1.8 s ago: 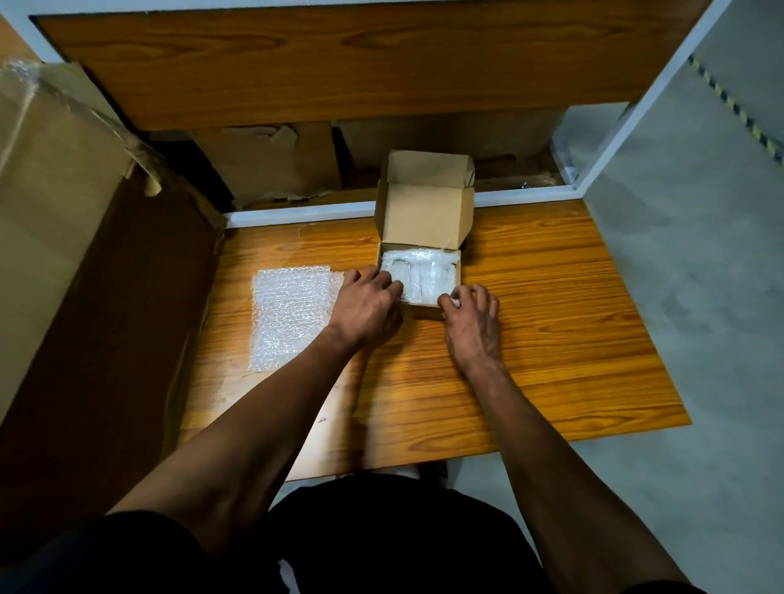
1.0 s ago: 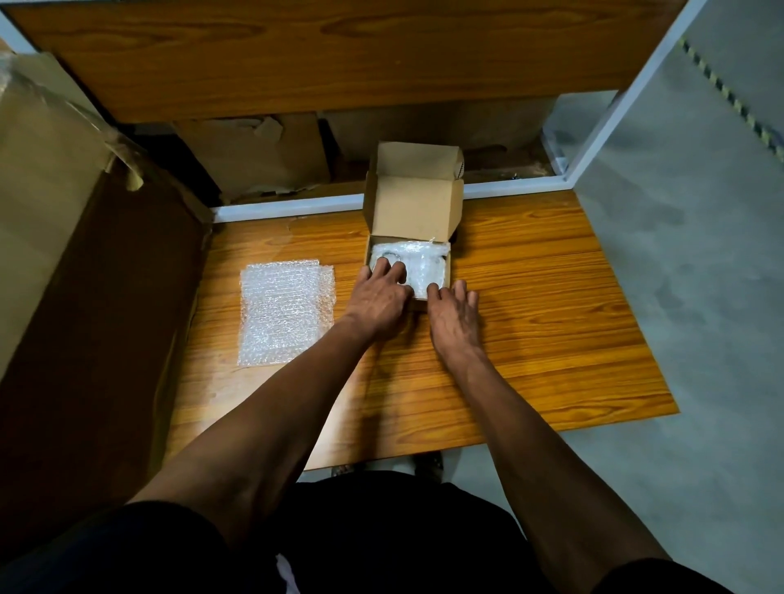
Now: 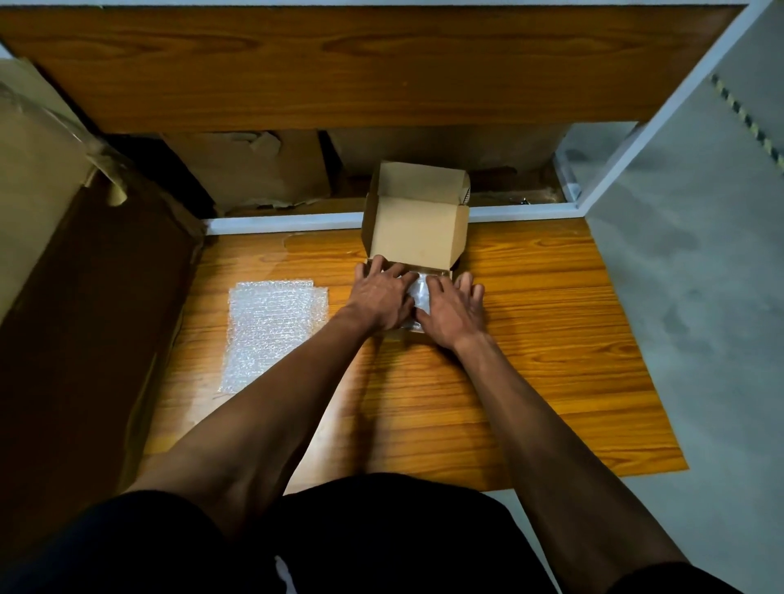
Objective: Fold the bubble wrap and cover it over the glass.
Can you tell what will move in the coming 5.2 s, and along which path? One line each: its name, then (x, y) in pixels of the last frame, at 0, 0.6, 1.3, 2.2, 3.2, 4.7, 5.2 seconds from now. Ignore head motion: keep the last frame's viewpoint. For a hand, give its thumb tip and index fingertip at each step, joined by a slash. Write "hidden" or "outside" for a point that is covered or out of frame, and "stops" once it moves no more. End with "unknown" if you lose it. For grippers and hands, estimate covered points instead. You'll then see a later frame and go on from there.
clear bubble wrap sheet: (270, 332) (270, 332) (270, 332) (270, 332) (270, 332) (297, 311) (318, 303)
left hand: (415, 299)/(413, 270) (417, 324)/(412, 273) (418, 322)/(410, 272) (409, 322)/(405, 274) (363, 281)/(366, 276) (275, 283)/(269, 287) (286, 294)/(286, 292)
right hand: (414, 306)/(430, 280) (418, 326)/(429, 285) (425, 323)/(429, 280) (445, 323)/(430, 273) (419, 285)/(418, 266) (311, 262)/(311, 254) (334, 285)/(337, 275)

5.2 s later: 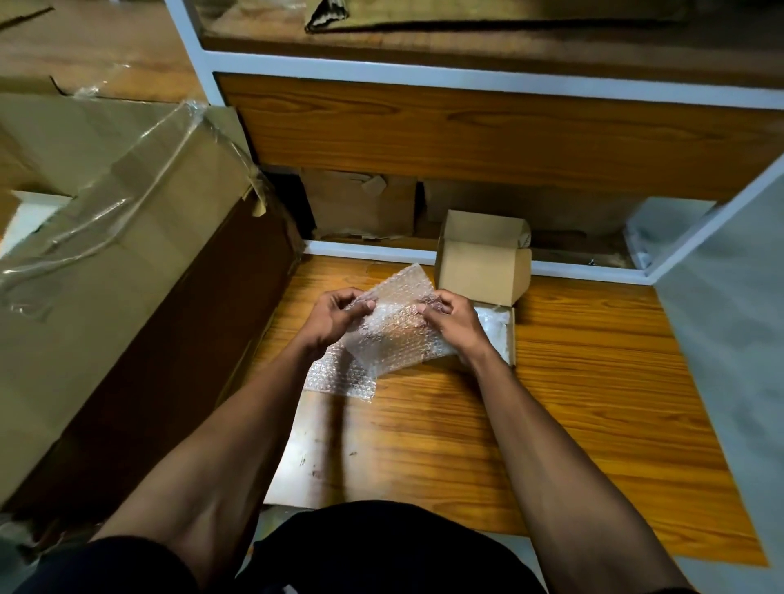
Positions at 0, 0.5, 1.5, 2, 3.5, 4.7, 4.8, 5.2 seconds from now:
clear bubble wrap sheet: (398, 321) (420, 346) (475, 339) (475, 336) (470, 332) stops
left hand: (374, 307)/(373, 307) (404, 328)/(404, 331) (440, 313)/(431, 300) (445, 303)/(432, 291) (471, 333)/(454, 306) stops
right hand: (417, 307)/(419, 299) (445, 316)/(451, 310) (517, 318)/(518, 321) (513, 314)/(527, 317) (472, 328)/(485, 307) stops

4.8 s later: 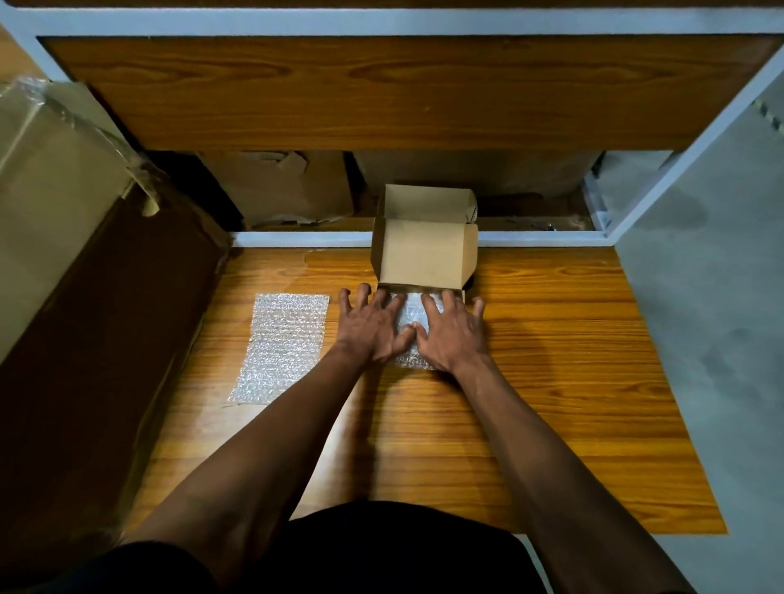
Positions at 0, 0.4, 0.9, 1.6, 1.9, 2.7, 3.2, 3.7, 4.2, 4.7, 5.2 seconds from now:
left hand: (416, 325)/(399, 292) (415, 326)/(398, 293) (416, 325)/(399, 299) (413, 323)/(401, 297) (400, 330)/(392, 305) (400, 338)/(379, 323) (400, 331)/(379, 310) (400, 315)/(386, 297) (399, 323)/(390, 302) (398, 373)/(399, 347) (388, 362)/(392, 346)
right hand: (413, 323)/(428, 293) (412, 322)/(427, 295) (417, 321)/(428, 296) (422, 319)/(432, 296) (433, 333)/(441, 302) (437, 343)/(456, 331) (439, 339)/(458, 314) (443, 329)/(458, 305) (446, 330)/(462, 310) (441, 372)/(437, 354) (447, 359)/(437, 350)

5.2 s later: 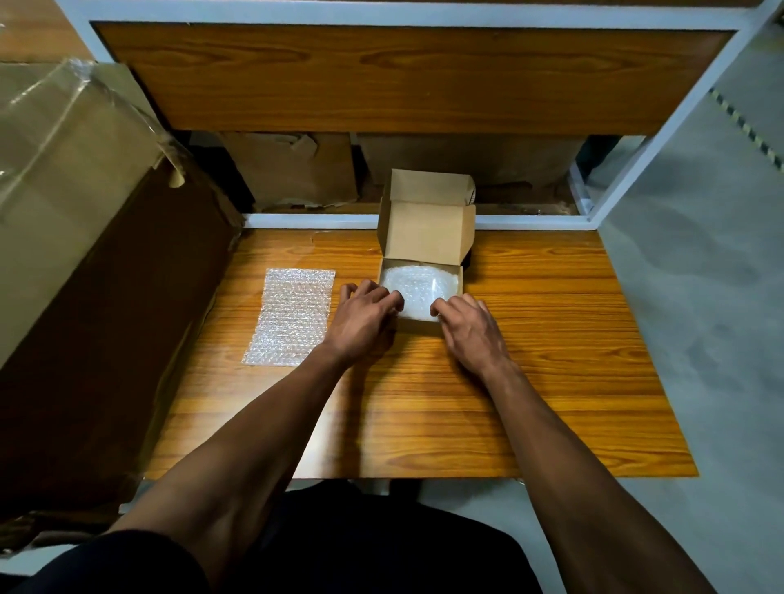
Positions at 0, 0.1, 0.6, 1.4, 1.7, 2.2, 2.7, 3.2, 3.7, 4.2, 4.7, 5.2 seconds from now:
left hand: (391, 322)/(395, 307) (391, 323)/(395, 310) (396, 323)/(395, 308) (392, 325)/(391, 311) (393, 315)/(387, 314) (390, 322)/(384, 313) (386, 326)/(377, 311) (391, 321)/(377, 312) (394, 308)/(376, 305) (395, 291)/(382, 290) (417, 294)/(408, 268) (422, 295)/(409, 268)
right hand: (445, 320)/(436, 311) (444, 321)/(437, 314) (440, 326)/(437, 315) (447, 328)/(447, 317) (443, 327)/(450, 319) (442, 327)/(449, 318) (444, 327)/(457, 315) (443, 324)/(455, 319) (426, 300)/(450, 304) (441, 292)/(449, 270) (417, 296)/(425, 264) (418, 295)/(424, 269)

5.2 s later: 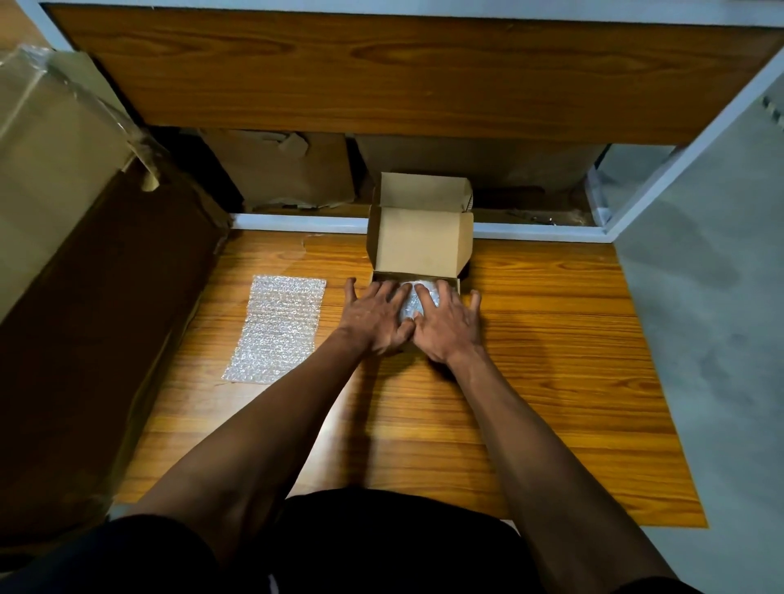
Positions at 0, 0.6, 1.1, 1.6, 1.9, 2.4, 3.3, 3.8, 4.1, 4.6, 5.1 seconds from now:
left hand: (415, 316)/(404, 282) (394, 325)/(392, 288) (396, 332)/(396, 289) (394, 332)/(398, 288) (415, 348)/(414, 325) (418, 348)/(410, 338) (393, 325)/(395, 290) (392, 335)/(397, 282) (393, 337)/(397, 281) (380, 333)/(387, 283) (397, 321)/(399, 274)
right hand: (412, 314)/(420, 284) (424, 331)/(435, 281) (432, 338)/(434, 279) (430, 337)/(434, 275) (430, 335)/(440, 281) (433, 337)/(437, 282) (448, 340)/(431, 286) (448, 342)/(436, 286) (446, 343)/(438, 287) (453, 336)/(439, 292) (454, 313)/(444, 278)

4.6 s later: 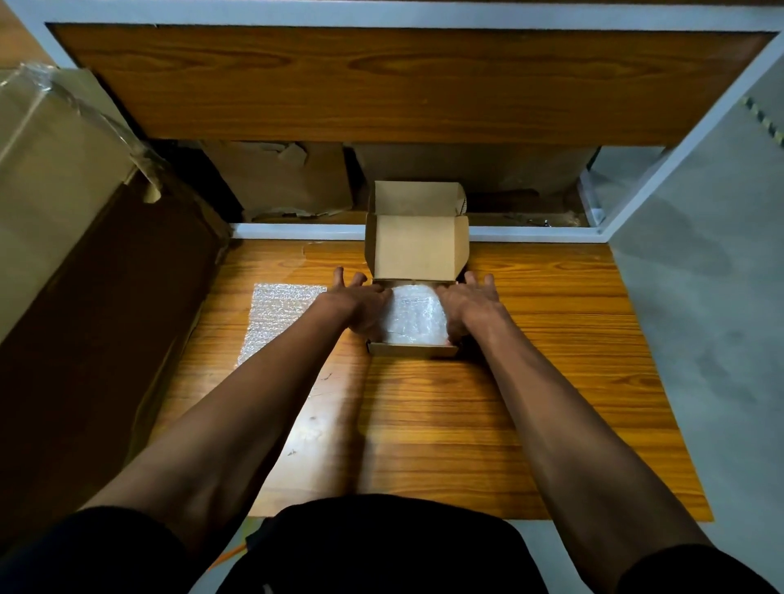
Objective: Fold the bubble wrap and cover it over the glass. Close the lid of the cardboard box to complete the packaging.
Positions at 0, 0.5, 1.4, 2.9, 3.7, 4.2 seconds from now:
left hand: (382, 338)/(388, 288) (399, 325)/(399, 278) (417, 327)/(410, 289) (406, 371)/(407, 345) (374, 320)/(378, 319) (348, 229)/(368, 242)
right hand: (455, 338)/(440, 295) (455, 315)/(444, 281) (422, 327)/(426, 292) (437, 369)/(436, 346) (459, 316)/(460, 315) (487, 225)/(472, 250)

